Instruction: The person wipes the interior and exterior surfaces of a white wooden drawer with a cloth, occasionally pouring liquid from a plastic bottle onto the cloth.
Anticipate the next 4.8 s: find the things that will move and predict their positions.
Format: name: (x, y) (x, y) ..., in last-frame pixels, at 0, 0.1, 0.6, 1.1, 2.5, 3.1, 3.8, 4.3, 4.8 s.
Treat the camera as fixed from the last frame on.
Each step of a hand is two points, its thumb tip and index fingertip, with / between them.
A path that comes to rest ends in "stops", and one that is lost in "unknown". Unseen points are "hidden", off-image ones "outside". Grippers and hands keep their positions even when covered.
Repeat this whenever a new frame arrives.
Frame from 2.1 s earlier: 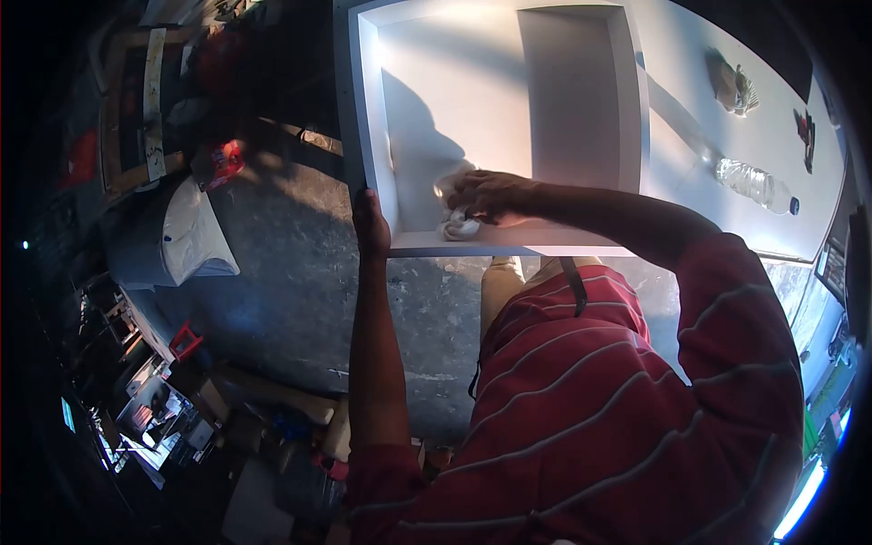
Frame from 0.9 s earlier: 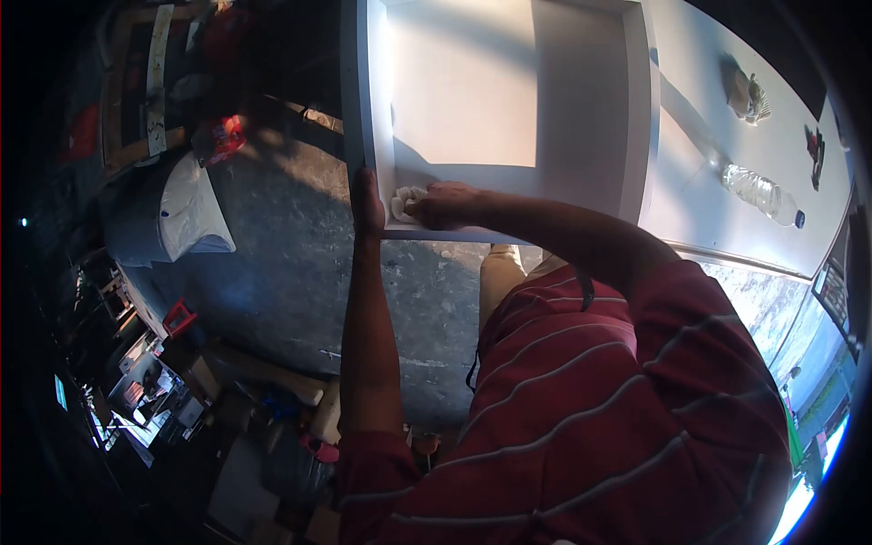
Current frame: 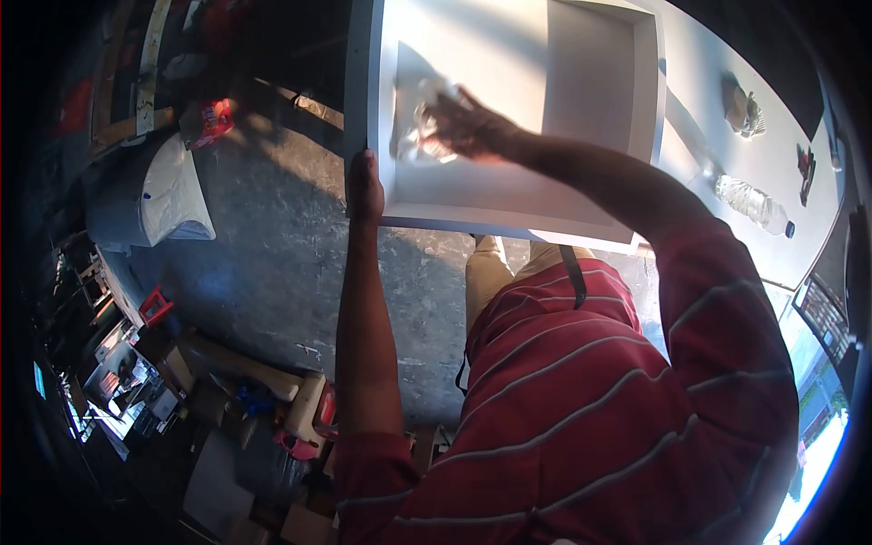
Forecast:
white wiping cloth: (429, 123) (497, 62) (475, 142) (432, 55) (431, 66) (600, 60) (513, 202) (537, 160) (613, 30)
right hand: (454, 143)/(436, 137) (506, 93)/(485, 77) (494, 160)/(471, 155) (432, 95)/(420, 83) (443, 93)/(428, 72) (601, 90)/(604, 69) (541, 202)/(533, 202) (556, 189)/(539, 169) (586, 44)/(602, 22)

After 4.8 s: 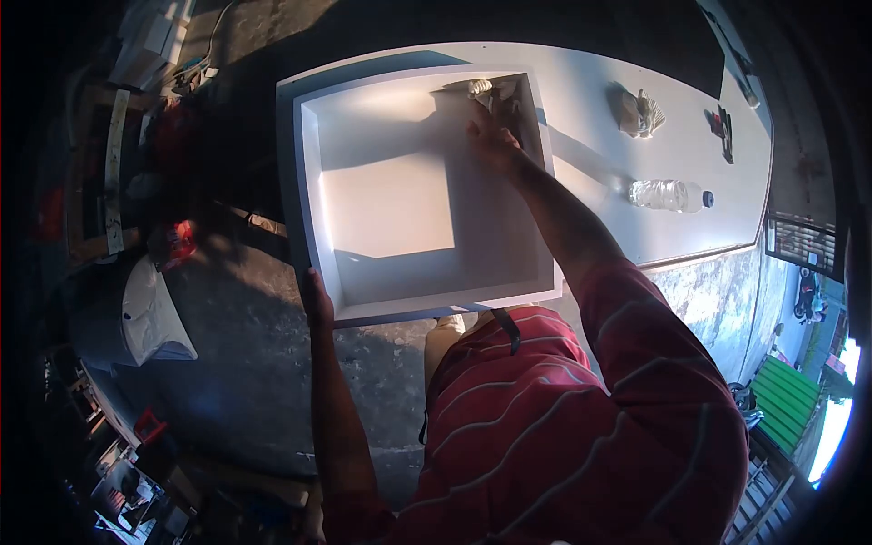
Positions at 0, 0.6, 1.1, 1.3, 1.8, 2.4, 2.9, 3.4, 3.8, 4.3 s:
white wiping cloth: (490, 98) (546, 186) (528, 88) (513, 40) (322, 82) (330, 130) (356, 120) (459, 102) (335, 133) (366, 135)
right hand: (470, 121)/(480, 94) (557, 210)/(541, 191) (530, 111)/(529, 88) (517, 60)/(508, 39) (326, 109)/(308, 98) (328, 165)/(322, 142) (380, 148)/(366, 139) (471, 112)/(476, 86) (340, 134)/(339, 119) (350, 147)/(345, 130)

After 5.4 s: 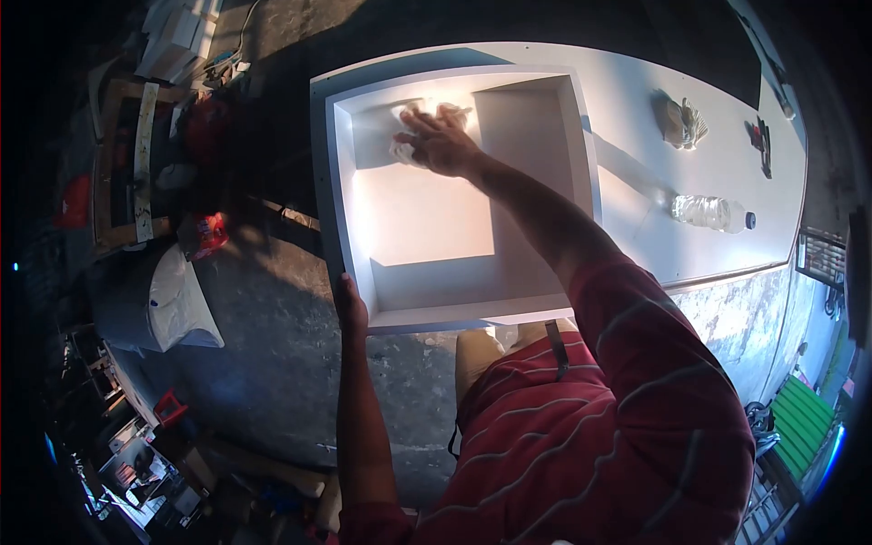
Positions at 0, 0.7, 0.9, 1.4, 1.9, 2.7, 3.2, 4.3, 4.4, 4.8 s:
white wooden drawer: (465, 195) (463, 197) (464, 198) (462, 198) (465, 202) (468, 199) (466, 199) (471, 200) (471, 199) (481, 182)
white wiping cloth: (428, 128) (484, 121) (422, 211) (391, 244) (534, 296) (570, 168) (562, 84) (582, 116) (577, 118) (553, 111)
left hand: (344, 271)/(353, 272) (346, 269)/(352, 268) (347, 270)/(356, 275) (350, 271)/(357, 274) (343, 268)/(353, 266) (343, 268)/(351, 266) (344, 270)/(354, 271) (365, 288)/(355, 275) (357, 290)/(345, 267) (390, 355)/(326, 263)
right hand: (417, 152)/(403, 136) (462, 146)/(455, 121) (420, 219)/(401, 202) (393, 262)/(373, 254) (525, 298)/(516, 300) (570, 197)/(572, 184) (559, 94)/(558, 92) (583, 127)/(584, 102) (581, 132)/(590, 103) (561, 122)/(570, 105)

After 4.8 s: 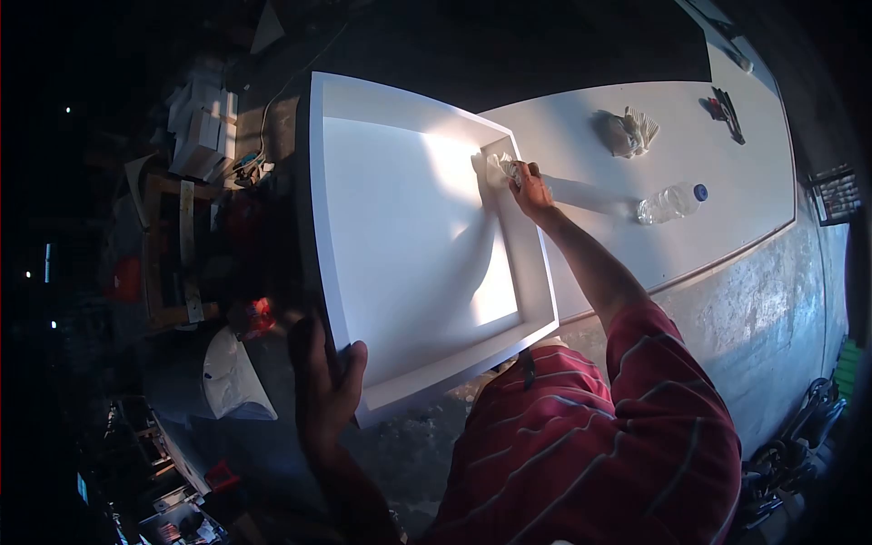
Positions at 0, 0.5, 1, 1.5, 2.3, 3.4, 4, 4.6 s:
white wooden drawer: (429, 243) (507, 208) (514, 200) (500, 185) (475, 211) (484, 200) (500, 203) (489, 200)
white wiping cloth: (500, 169) (509, 152) (512, 147) (505, 144) (535, 121) (514, 229) (448, 140) hidden
left hand: (356, 348)/(319, 298) (493, 347)/(427, 257) (500, 352)/(438, 258) (501, 349)/(428, 258) (448, 354)/(393, 264) (468, 351)/(397, 266) (488, 349)/(412, 261) (466, 342)/(398, 253)
right hand: (509, 176)/(513, 159) (496, 161)/(490, 149) (504, 150)/(500, 144) (511, 146)/(506, 139) (541, 117)/(535, 124) (518, 238)/(512, 213) (451, 173)/(442, 139) (383, 148)/(373, 103)

